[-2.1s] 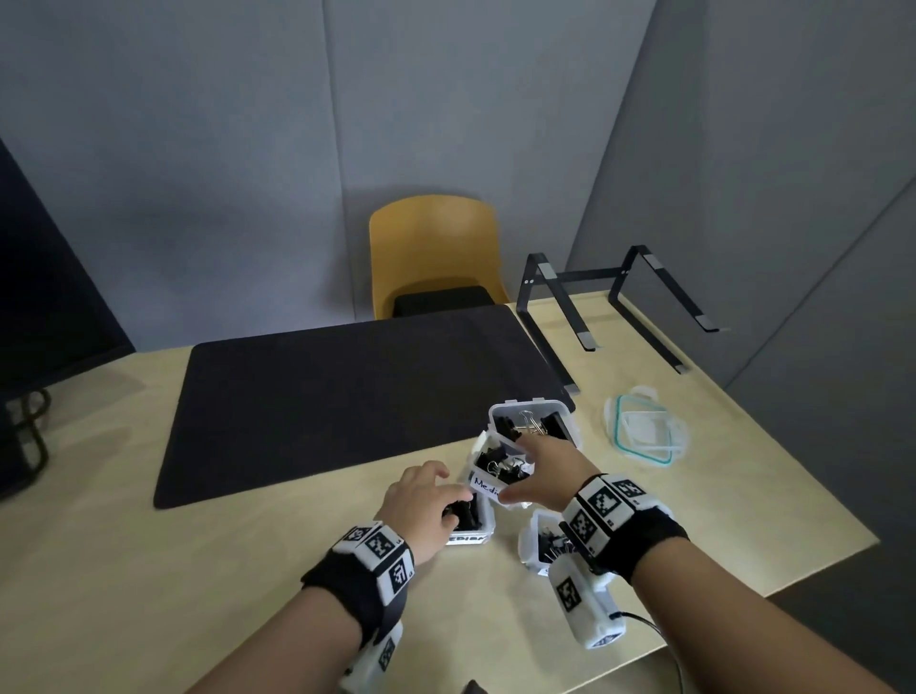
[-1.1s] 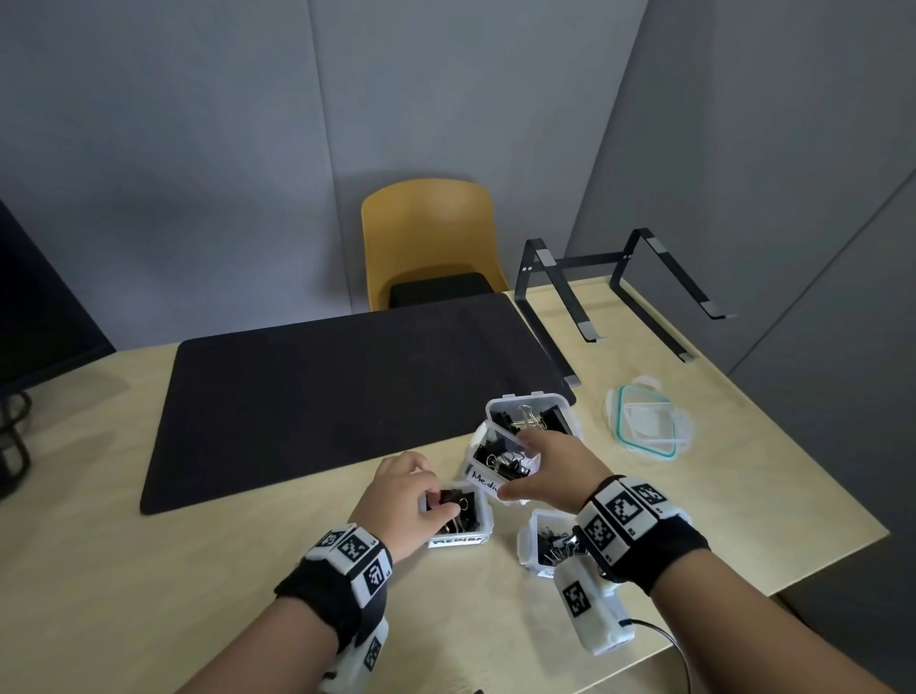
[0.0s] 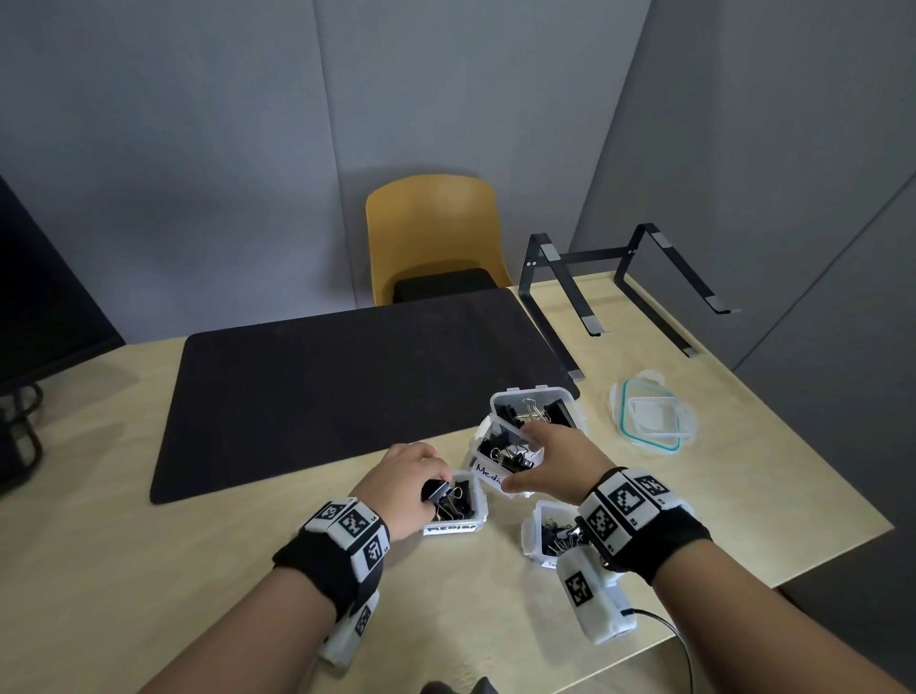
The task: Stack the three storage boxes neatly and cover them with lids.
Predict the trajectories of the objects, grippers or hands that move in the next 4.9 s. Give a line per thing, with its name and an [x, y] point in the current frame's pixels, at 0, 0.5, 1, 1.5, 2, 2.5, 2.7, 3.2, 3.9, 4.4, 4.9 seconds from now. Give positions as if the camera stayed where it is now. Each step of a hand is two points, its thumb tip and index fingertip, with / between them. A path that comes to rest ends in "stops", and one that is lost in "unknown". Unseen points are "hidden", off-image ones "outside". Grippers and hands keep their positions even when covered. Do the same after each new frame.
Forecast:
clear clip box labeled Medium: [504, 454] [500, 452] [490, 446] [464, 459] [449, 489] stops
left hand: [434, 496]/[454, 478] [449, 483]/[445, 480] [445, 489]/[431, 458] [444, 509]/[424, 467] [441, 540]/[439, 489] [443, 539]/[440, 490] [442, 535]/[440, 479] [438, 523]/[434, 493] [463, 514]/[459, 448] [462, 511]/[459, 453] [469, 516]/[460, 451]
right hand: [503, 481]/[514, 443] [500, 478]/[512, 438] [489, 478]/[502, 436] [468, 491]/[472, 425] [462, 511]/[445, 439] [462, 514]/[446, 444] [464, 516]/[446, 446] [464, 517]/[445, 447] [469, 456]/[485, 467] [460, 448]/[461, 472] [462, 452]/[475, 485]

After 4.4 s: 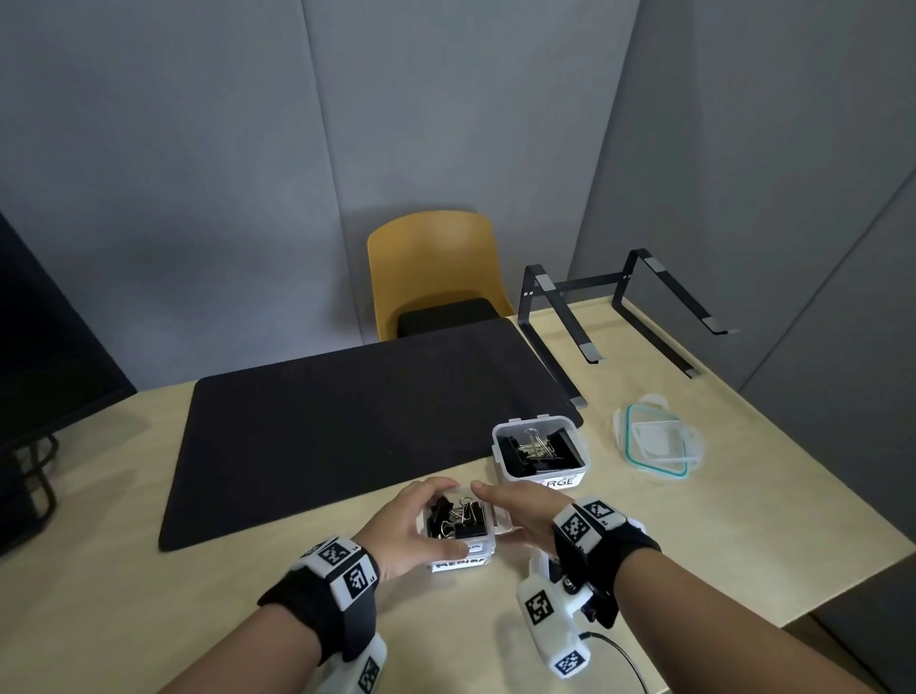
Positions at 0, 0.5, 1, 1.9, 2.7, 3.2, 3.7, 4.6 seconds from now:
clear clip box labeled Medium: [458, 522] [460, 523] [459, 522] [456, 519] [465, 532] [465, 540] stops
clear clip box labeled Small: hidden hidden hidden [566, 564] [461, 486] [457, 502] stops
left hand: [467, 549]/[462, 488] [474, 553]/[462, 486] [465, 548]/[460, 484] [464, 547]/[433, 468] [457, 555]/[447, 503] [459, 560]/[446, 505] [458, 557]/[446, 510] [411, 529]/[426, 498]
right hand: [463, 484]/[466, 508] [465, 487]/[480, 520] [474, 506]/[494, 509] [580, 606]/[569, 524] [471, 525]/[452, 459] [467, 539]/[451, 486] [468, 539]/[452, 484] [465, 538]/[440, 475]

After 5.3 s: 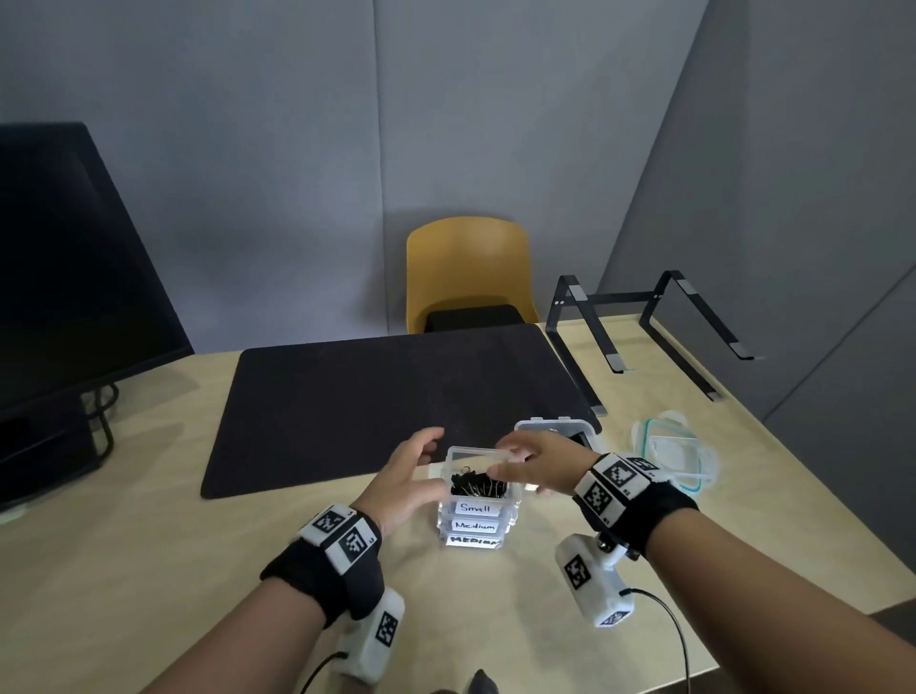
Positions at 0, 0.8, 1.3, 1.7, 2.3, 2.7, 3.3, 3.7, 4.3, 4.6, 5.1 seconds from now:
small clear plastic lid: [677, 455] [677, 455] [677, 455] [677, 455] [677, 455] [688, 448] [633, 442] [587, 436] [537, 441] [533, 458] [509, 462]
left hand: [452, 491]/[448, 431] [502, 505]/[491, 454] [501, 505]/[491, 455] [501, 507]/[478, 453] [502, 505]/[481, 457] [501, 505]/[480, 458] [501, 505]/[480, 460] [499, 502]/[483, 459] [489, 517]/[479, 468] stops
right hand: [485, 469]/[493, 447] [492, 472]/[513, 480] [489, 473]/[504, 483] [510, 459]/[507, 479] [653, 472]/[647, 465] [676, 484]/[666, 471] [677, 466]/[666, 459] [602, 422]/[590, 424] [534, 396]/[533, 413] [515, 412]/[514, 429] [494, 461]/[494, 431]

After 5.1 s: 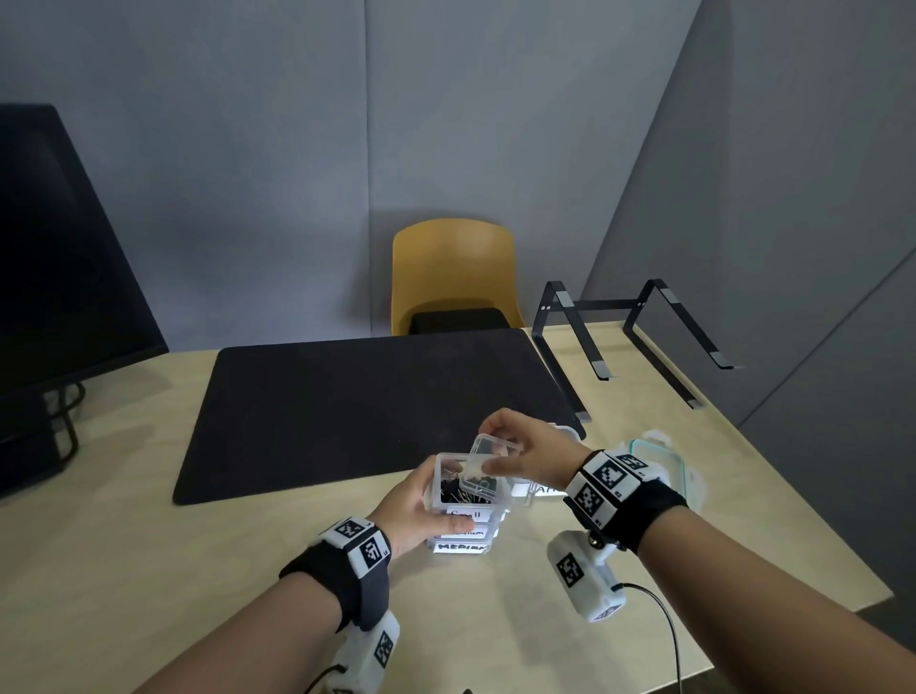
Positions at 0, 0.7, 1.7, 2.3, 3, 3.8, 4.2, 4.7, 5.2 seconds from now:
small clear plastic lid: [497, 469] [471, 476] [471, 474] [473, 478] [472, 476] [472, 477] [471, 479] [483, 473] [482, 468]
teal-rimmed lid with yellow sticker: [658, 467] [658, 467] [658, 467] [658, 467] [658, 467] [658, 467] [658, 467] [658, 467] [686, 499]
left hand: [475, 526]/[466, 472] [475, 526]/[467, 464] [460, 476]/[465, 464] [476, 489]/[480, 450] [477, 483]/[417, 509] [469, 485]/[420, 498] [473, 482]/[439, 442] [480, 512]/[477, 445] [484, 505]/[469, 435]
right hand: [481, 468]/[482, 437] [461, 472]/[445, 447] [478, 479]/[482, 465] [479, 475]/[514, 507] [479, 477]/[525, 492] [478, 476]/[519, 490] [535, 454]/[563, 480] [630, 511]/[640, 485] [655, 531]/[640, 513]

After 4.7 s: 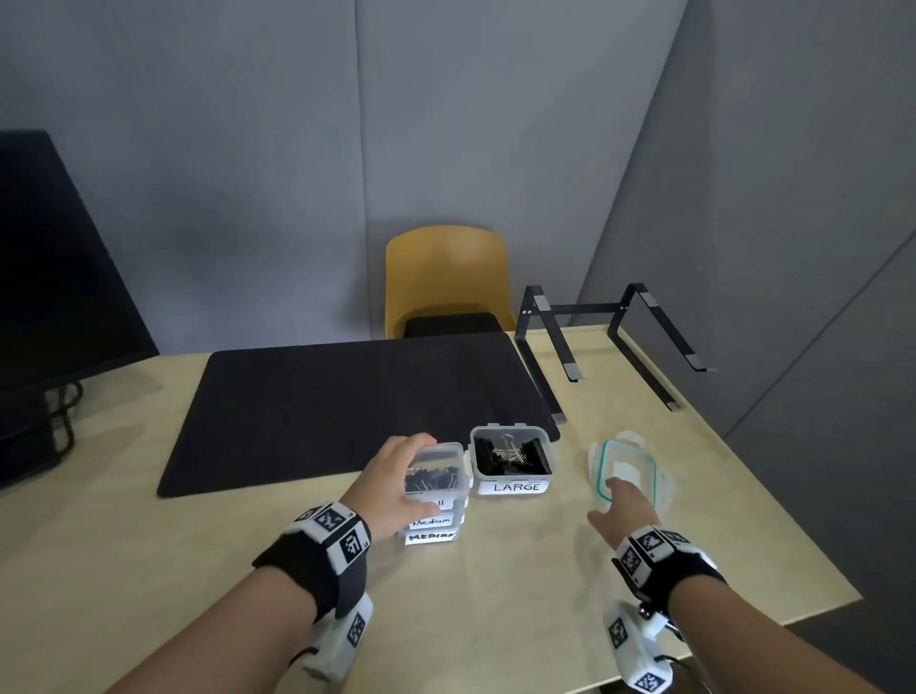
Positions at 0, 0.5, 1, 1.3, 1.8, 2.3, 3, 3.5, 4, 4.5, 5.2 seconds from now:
clear clip box labeled Medium: [434, 518] [433, 514] [420, 493] [426, 493] [406, 485] stops
clear clip box with bold MEDIUM label: [431, 535] [432, 531] [418, 510] [421, 509] [414, 504] [407, 499] stops
clear clip box labeled Small: [435, 488] [436, 484] [423, 464] [428, 463] [409, 455] stops
small clear plastic lid: [437, 468] [436, 464] [423, 444] [430, 441] [408, 434] stops
teal-rimmed lid with yellow sticker: [628, 472] [625, 494] [590, 462] [573, 414] [554, 419] [537, 450] [532, 446] [517, 446] stops
left hand: [439, 506]/[438, 442] [442, 500]/[432, 433] [418, 472]/[422, 413] [431, 463]/[430, 425] [502, 480]/[506, 452] [496, 448]/[462, 434] [502, 448]/[489, 431] [485, 449]/[470, 445] [480, 450]/[474, 416] [501, 455]/[483, 422] [510, 463]/[490, 424]
right hand: [595, 510]/[608, 485] [619, 529]/[608, 512] [610, 477]/[590, 456] [598, 419]/[584, 407] [599, 395]/[589, 382] [571, 438]/[573, 430] [556, 437]/[563, 433] [537, 431]/[549, 431] [530, 435]/[538, 433] [528, 437]/[550, 443] [509, 463]/[506, 414]

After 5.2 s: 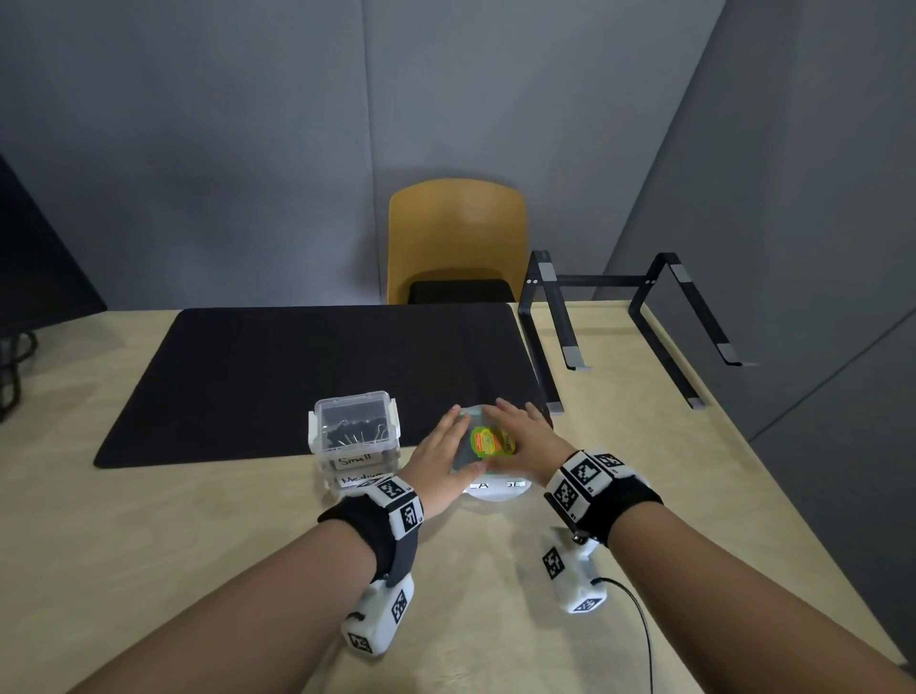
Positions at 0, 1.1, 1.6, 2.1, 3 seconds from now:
clear clip box labeled LARGE: [491, 464] [477, 463] [469, 464] [493, 462] [479, 469]
left hand: [484, 461]/[467, 412] [463, 452]/[458, 455] [444, 495]/[431, 493] [406, 518]/[403, 523] [460, 475]/[441, 502]
right hand: [483, 460]/[488, 401] [502, 501]/[487, 421] [475, 507]/[471, 402] [434, 451]/[451, 405] [478, 437]/[500, 404]

